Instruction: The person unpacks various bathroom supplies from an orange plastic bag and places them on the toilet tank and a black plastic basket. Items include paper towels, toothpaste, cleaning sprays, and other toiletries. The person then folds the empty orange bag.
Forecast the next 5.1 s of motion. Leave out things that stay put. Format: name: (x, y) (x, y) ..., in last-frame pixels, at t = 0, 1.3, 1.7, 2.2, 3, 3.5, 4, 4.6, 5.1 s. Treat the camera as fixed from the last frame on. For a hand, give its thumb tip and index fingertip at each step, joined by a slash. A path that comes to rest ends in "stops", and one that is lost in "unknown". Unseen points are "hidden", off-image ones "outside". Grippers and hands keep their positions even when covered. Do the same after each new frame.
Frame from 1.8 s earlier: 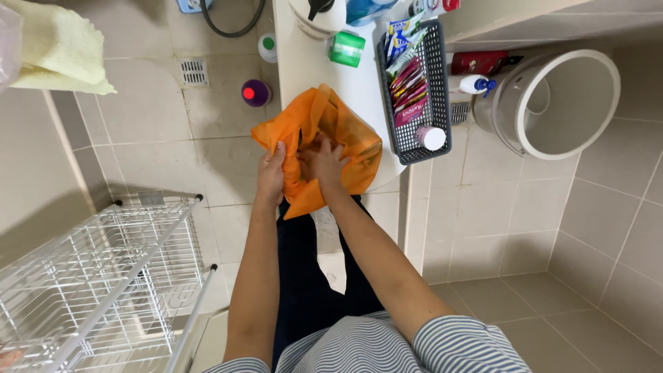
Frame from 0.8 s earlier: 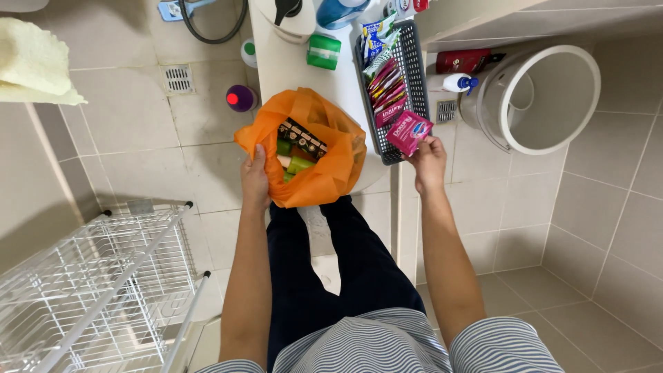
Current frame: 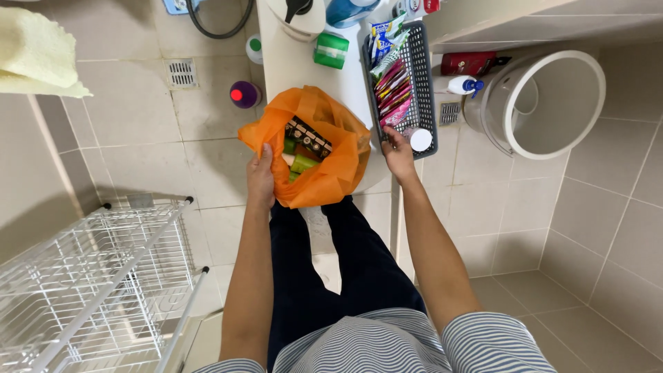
small bottle with dark green cap: hidden hidden hidden hidden hidden (311, 146) (302, 151) (346, 134) (350, 75)
left hand: (265, 145)/(277, 139) (273, 143)/(294, 138) (265, 142)/(287, 141) (273, 147)/(295, 141) (270, 146)/(292, 141) (263, 143)/(285, 138) (268, 142)/(293, 135) (264, 147)/(286, 142) (266, 148)/(288, 142)
right hand: (385, 141)/(384, 128) (332, 191)/(331, 188) (303, 160)/(303, 141) (302, 147)/(312, 121) (303, 149)/(308, 125) (313, 156)/(323, 138) (319, 160)/(312, 136) (354, 141)/(365, 130) (350, 77)/(371, 70)

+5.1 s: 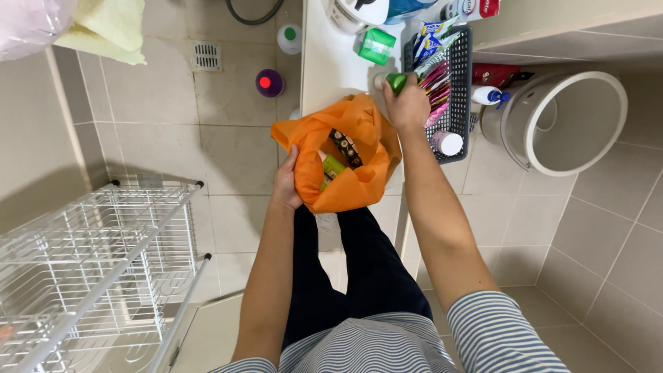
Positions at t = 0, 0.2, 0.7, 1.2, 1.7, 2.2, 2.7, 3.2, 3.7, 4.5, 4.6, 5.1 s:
orange bag: (338, 153) (337, 154) (336, 153) (334, 150) (329, 161) (327, 156) (333, 154) (327, 160) (324, 156) (319, 160) (319, 163) (324, 167)
lime green bottle with white cap: (333, 166) (333, 166) (330, 162) (327, 159) (365, 123) (362, 67) (360, 75) stops
lime green bottle with white cap: hidden hidden hidden hidden hidden hidden hidden hidden hidden (323, 158) (327, 156) (382, 152)
left hand: (292, 146)/(313, 141) (292, 146)/(314, 142) (300, 146)/(319, 143) (290, 147)/(311, 142) (285, 156)/(306, 151) (286, 154)/(308, 150) (287, 151)/(309, 147) (283, 151)/(303, 143) (287, 151)/(304, 141) (264, 147)/(283, 142) (269, 149)/(284, 142) (281, 168)/(292, 163)
right hand: (382, 83)/(403, 78) (384, 85)/(411, 72) (331, 162)/(327, 147) (333, 160)/(330, 147) (361, 137)/(377, 115) (357, 72)/(373, 56) (333, 175)/(332, 171) (327, 181)/(330, 161) (318, 156)/(314, 138) (322, 173)/(329, 147) (328, 166)/(341, 142) (395, 136)/(373, 137)

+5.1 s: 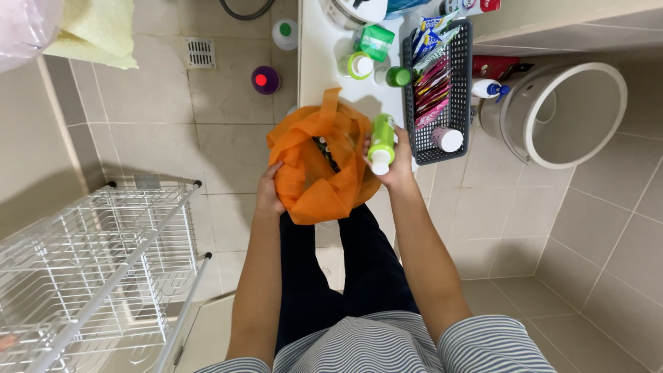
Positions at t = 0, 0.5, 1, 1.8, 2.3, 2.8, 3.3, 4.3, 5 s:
orange bag: (323, 160) (326, 160) (325, 161) (328, 152) (340, 155) (343, 152) (347, 179) (365, 174) (367, 190)
lime green bottle with white cap: (381, 143) (373, 100) (387, 91) stops
dark green wet wipes pack: (326, 152) (326, 152) (326, 152) (326, 152) (326, 152) (356, 146) (339, 166) (360, 132) (354, 127)
left hand: (280, 161)/(291, 156) (281, 159)/(291, 156) (297, 158)/(301, 154) (305, 162)/(272, 120) (316, 159)/(314, 144) (323, 152)/(306, 104) (302, 149)/(306, 144) (312, 161)/(324, 151) (336, 184)/(336, 174)
right hand: (395, 126)/(372, 128) (389, 90)/(369, 90) (392, 120)/(385, 117) (344, 182)/(373, 144) (374, 178)/(397, 156) (385, 166)/(376, 165) (385, 178)/(373, 177) (384, 185)/(370, 183) (396, 179)/(389, 174)

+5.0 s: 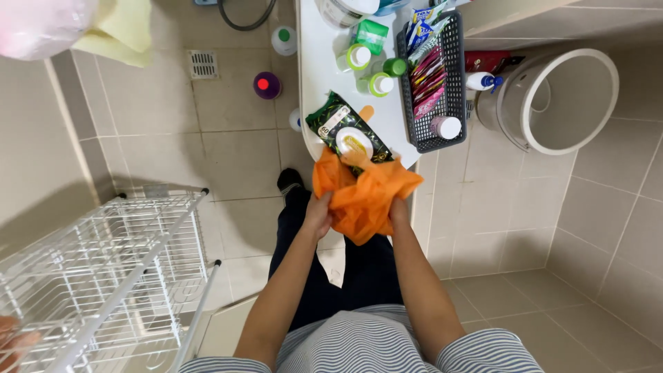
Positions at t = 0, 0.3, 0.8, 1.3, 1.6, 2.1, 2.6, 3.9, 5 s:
orange bag: (363, 195) (355, 206) (346, 199) (306, 221) (315, 273) (287, 289) (306, 327) outside (250, 280)
left hand: (332, 190)/(332, 181) (306, 197)/(305, 191) (301, 233)/(266, 193) (268, 259)/(255, 251) (285, 269)/(266, 264) (264, 329)/(191, 340) (334, 329)/(319, 332) outside (148, 337)/(151, 328)
right hand: (390, 182)/(383, 178) (399, 201)/(405, 190) (407, 181)/(402, 167) (378, 208)/(377, 172) (352, 296)/(337, 273) (353, 238)/(334, 235) (331, 250)/(312, 247) (271, 237)/(268, 233) (283, 191)/(287, 171)

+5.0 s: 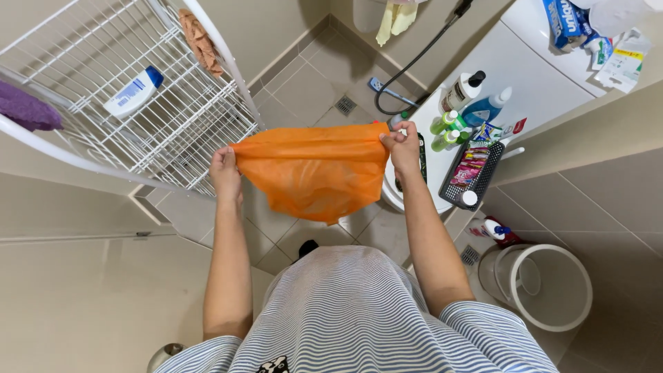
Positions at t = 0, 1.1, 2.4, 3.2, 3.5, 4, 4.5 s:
orange bag: (313, 171) (352, 165) (359, 175) (345, 180) (358, 174) (345, 168) (319, 172)
left hand: (230, 149)/(234, 149) (321, 136)/(325, 135) (260, 171)/(259, 171) (252, 158)/(255, 151) (246, 151)/(250, 149) (286, 141)/(291, 138) (327, 150)/(334, 139)
right hand: (382, 137)/(395, 127) (403, 165)/(410, 161) (451, 150)/(461, 146) (438, 166)/(439, 165) (465, 167)/(466, 167) (416, 164)/(432, 148) (356, 150)/(356, 141)

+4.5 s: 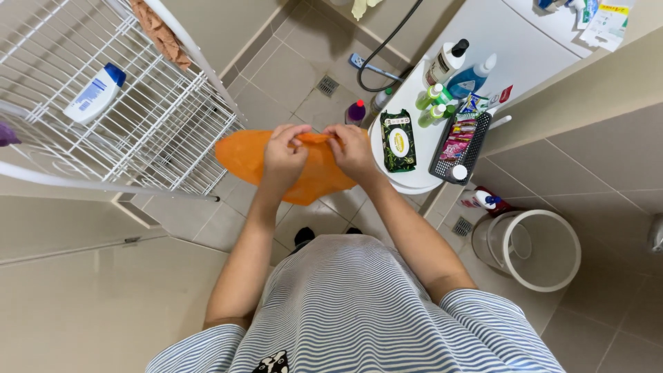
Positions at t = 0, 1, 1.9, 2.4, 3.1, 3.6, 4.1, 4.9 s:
orange bag: (295, 166) (317, 175) (340, 174) (331, 177) (338, 162) (325, 164) (386, 158) (381, 172)
left hand: (300, 143)/(306, 130) (337, 151)/(333, 142) (342, 159)/(339, 153) (324, 159)/(310, 137) (254, 160)/(248, 144) (213, 179)/(201, 166) (376, 181)/(367, 158) (309, 167)/(310, 158)
right hand: (331, 139)/(329, 130) (338, 158)/(342, 131) (373, 167)/(379, 131) (389, 145)/(388, 137) (430, 131)/(432, 126) (469, 125)/(468, 121) (397, 142)/(401, 136) (415, 126)/(415, 123)

